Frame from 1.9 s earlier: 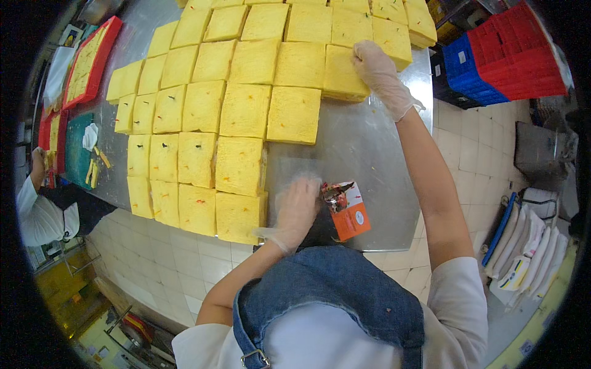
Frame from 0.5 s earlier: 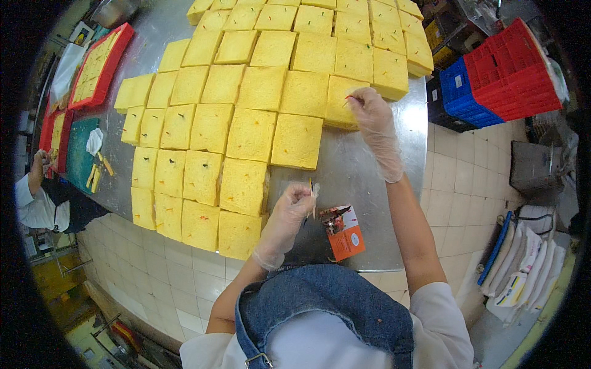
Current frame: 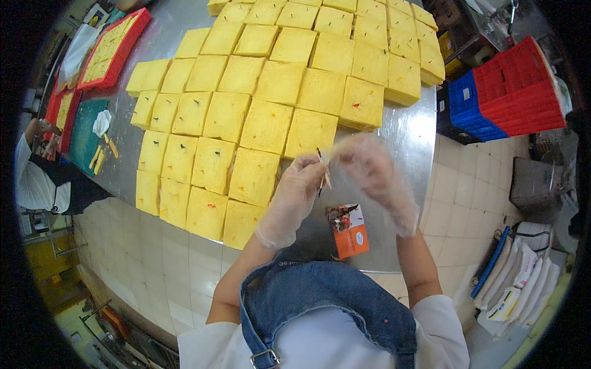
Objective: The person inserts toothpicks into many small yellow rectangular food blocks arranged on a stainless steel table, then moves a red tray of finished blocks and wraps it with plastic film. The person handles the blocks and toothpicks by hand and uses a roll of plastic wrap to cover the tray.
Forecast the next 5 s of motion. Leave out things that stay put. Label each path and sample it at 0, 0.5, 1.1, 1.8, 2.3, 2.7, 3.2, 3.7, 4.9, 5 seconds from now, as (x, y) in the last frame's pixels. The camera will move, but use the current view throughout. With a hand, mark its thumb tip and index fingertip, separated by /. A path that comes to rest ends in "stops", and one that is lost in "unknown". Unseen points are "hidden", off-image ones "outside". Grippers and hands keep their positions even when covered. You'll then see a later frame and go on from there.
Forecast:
dark-frilled toothpick: (321, 161) (342, 182) (323, 86) (346, 70) (335, 75) (331, 74) (331, 82) stops
dark-frilled toothpick: (321, 184) (319, 193) (317, 201) (317, 201) (317, 201) (317, 201) hidden hidden hidden hidden
left hand: (323, 164)/(321, 159) (324, 195)/(320, 189) (314, 79)/(318, 83) (308, 75)/(304, 79) (306, 91)/(304, 89) (309, 98)/(306, 94) (337, 213)/(343, 207) (339, 213)/(345, 207) (326, 192)/(324, 186) (334, 190)/(333, 185)
right hand: (340, 162)/(343, 153) (344, 191)/(346, 187) (330, 94)/(334, 99) (347, 71)/(346, 71) (336, 78)/(338, 74) (335, 77)/(340, 77) (353, 203)/(367, 174) (338, 237)/(361, 209) (338, 196)/(335, 195) (338, 195)/(335, 194)

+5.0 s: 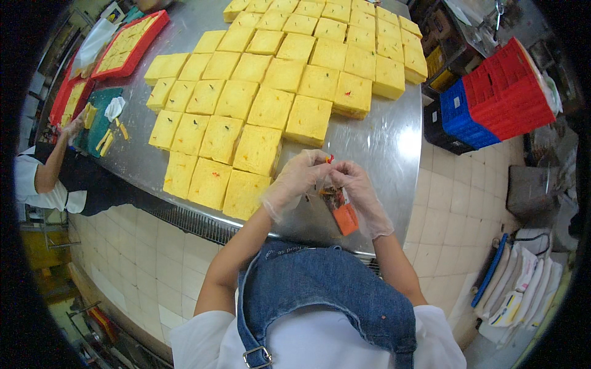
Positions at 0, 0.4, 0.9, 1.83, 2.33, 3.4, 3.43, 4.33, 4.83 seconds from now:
orange-frilled toothpick: hidden hidden hidden hidden (304, 177) (304, 74) (306, 68) (306, 71) (282, 59)
dark-frilled toothpick: hidden hidden hidden hidden hidden (337, 164) (338, 161) (315, 85) (306, 63)
red-frilled toothpick: (329, 162) (328, 165) (306, 164) stops
left hand: (329, 165)/(329, 164) (326, 173)/(323, 172) (312, 184)/(300, 183) (311, 181)/(305, 181) (305, 156)/(302, 156) (296, 79)/(303, 74) (296, 75)/(304, 68) (296, 84)/(306, 66) (276, 70)/(276, 59)
right hand: (332, 170)/(330, 170) (332, 170)/(331, 170) (336, 172)/(334, 174) (337, 175)/(337, 173) (316, 178)/(319, 174) (348, 164)/(346, 165) (349, 161)/(347, 162) (321, 96)/(318, 88) (311, 64)/(313, 63)

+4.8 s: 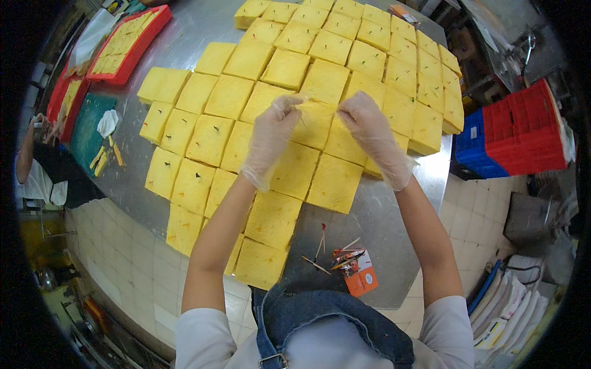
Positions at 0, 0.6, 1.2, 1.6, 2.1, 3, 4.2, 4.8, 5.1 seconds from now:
orange-frilled toothpick: (307, 100) hidden hidden (301, 132) hidden hidden hidden hidden hidden
dark-frilled toothpick: (338, 111) hidden hidden (318, 110) stops
red-frilled toothpick: (324, 236) (324, 236) (324, 236) (324, 236) (310, 185) (284, 90) (251, 97) hidden hidden
dark-frilled toothpick: (319, 249) (319, 249) (319, 249) (319, 249) (297, 204) (250, 102) (260, 104) hidden hidden
left hand: (299, 115)/(300, 99) (295, 114)/(289, 111) (288, 123)/(288, 120) (319, 209)/(312, 207) (320, 239)/(319, 234) (246, 109)/(255, 105) (259, 105)/(257, 103) (245, 97)/(253, 91) (273, 97)/(282, 78)
right hand: (343, 113)/(346, 111) (327, 103)/(327, 101) (317, 103)/(318, 99) (328, 223)/(333, 220) (331, 216)/(334, 215) (297, 87)/(299, 85) (261, 105)/(265, 101) (260, 106)/(263, 104) (321, 170)/(327, 163)

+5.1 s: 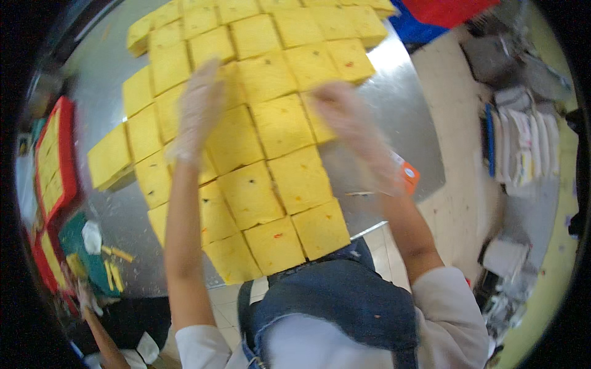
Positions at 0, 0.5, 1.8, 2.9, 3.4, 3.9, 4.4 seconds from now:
dark-frilled toothpick: (358, 194) (358, 194) (177, 128) hidden hidden hidden hidden
red-frilled toothpick: hidden hidden hidden hidden hidden (352, 146) (133, 149)
orange-frilled toothpick: hidden hidden hidden hidden hidden (344, 143) (119, 178)
left hand: (217, 82)/(214, 60) (223, 80)/(218, 61) (168, 129)/(169, 129) (165, 122)/(161, 118) (361, 152)/(360, 145) (355, 153)/(349, 148) (121, 181)/(125, 177)
right hand: (310, 107)/(310, 98) (363, 191)/(361, 188) (235, 99)/(236, 95) (187, 91)/(189, 88) (367, 156)/(366, 153) (360, 150)/(360, 149) (145, 148)/(145, 143)

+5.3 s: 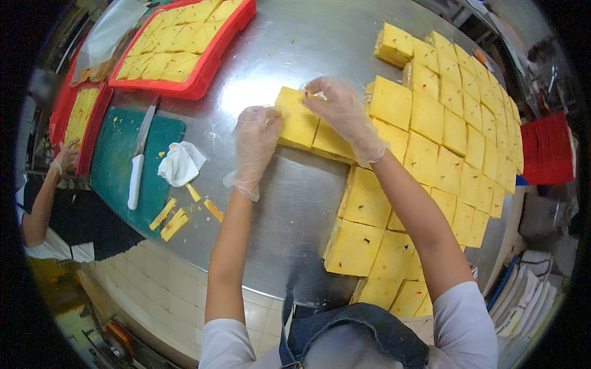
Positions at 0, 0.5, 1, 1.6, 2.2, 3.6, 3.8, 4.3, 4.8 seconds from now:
orange-frilled toothpick: hidden hidden hidden (458, 270) (470, 264) (328, 121) (327, 127) hidden hidden
red-frilled toothpick: hidden hidden (463, 259) (471, 266) (479, 273) (353, 110) (351, 114) hidden hidden
left hand: (279, 117)/(277, 110) (275, 110)/(273, 101) (465, 265)/(467, 260) (457, 274)/(454, 270) (471, 266)/(468, 264) (325, 128)/(321, 122) (326, 130)/(322, 124) (309, 130)/(307, 125) (471, 236)/(474, 231)
right hand: (307, 96)/(311, 93) (311, 99)/(315, 87) (462, 256)/(464, 255) (467, 271)/(467, 265) (474, 268)/(471, 269) (356, 111)/(358, 110) (352, 118)/(355, 115) (351, 116)/(351, 109) (459, 253)/(460, 251)

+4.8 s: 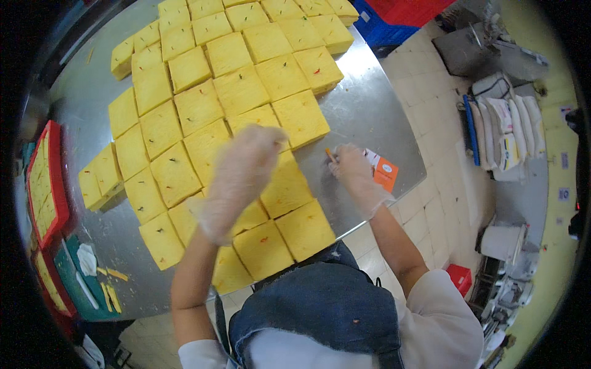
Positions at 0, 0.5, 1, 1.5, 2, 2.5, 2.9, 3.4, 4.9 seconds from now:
orange-frilled toothpick: (331, 155) (347, 147) (364, 129) (325, 141) (139, 129) (137, 132) hidden hidden hidden
left hand: (272, 146)/(274, 138) (350, 151)/(346, 153) (335, 154)/(326, 154) (320, 137)/(317, 140) (116, 163)/(114, 164) (130, 161)/(126, 161) (126, 165)/(122, 161) (352, 177)/(351, 174) (353, 161)/(352, 165)
right hand: (336, 156)/(339, 151) (353, 156)/(352, 158) (366, 136)/(367, 136) (329, 145)/(330, 145) (141, 126)/(144, 122) (139, 131)/(140, 127) (134, 136)/(133, 132) (367, 166)/(366, 148) (359, 160)/(351, 150)

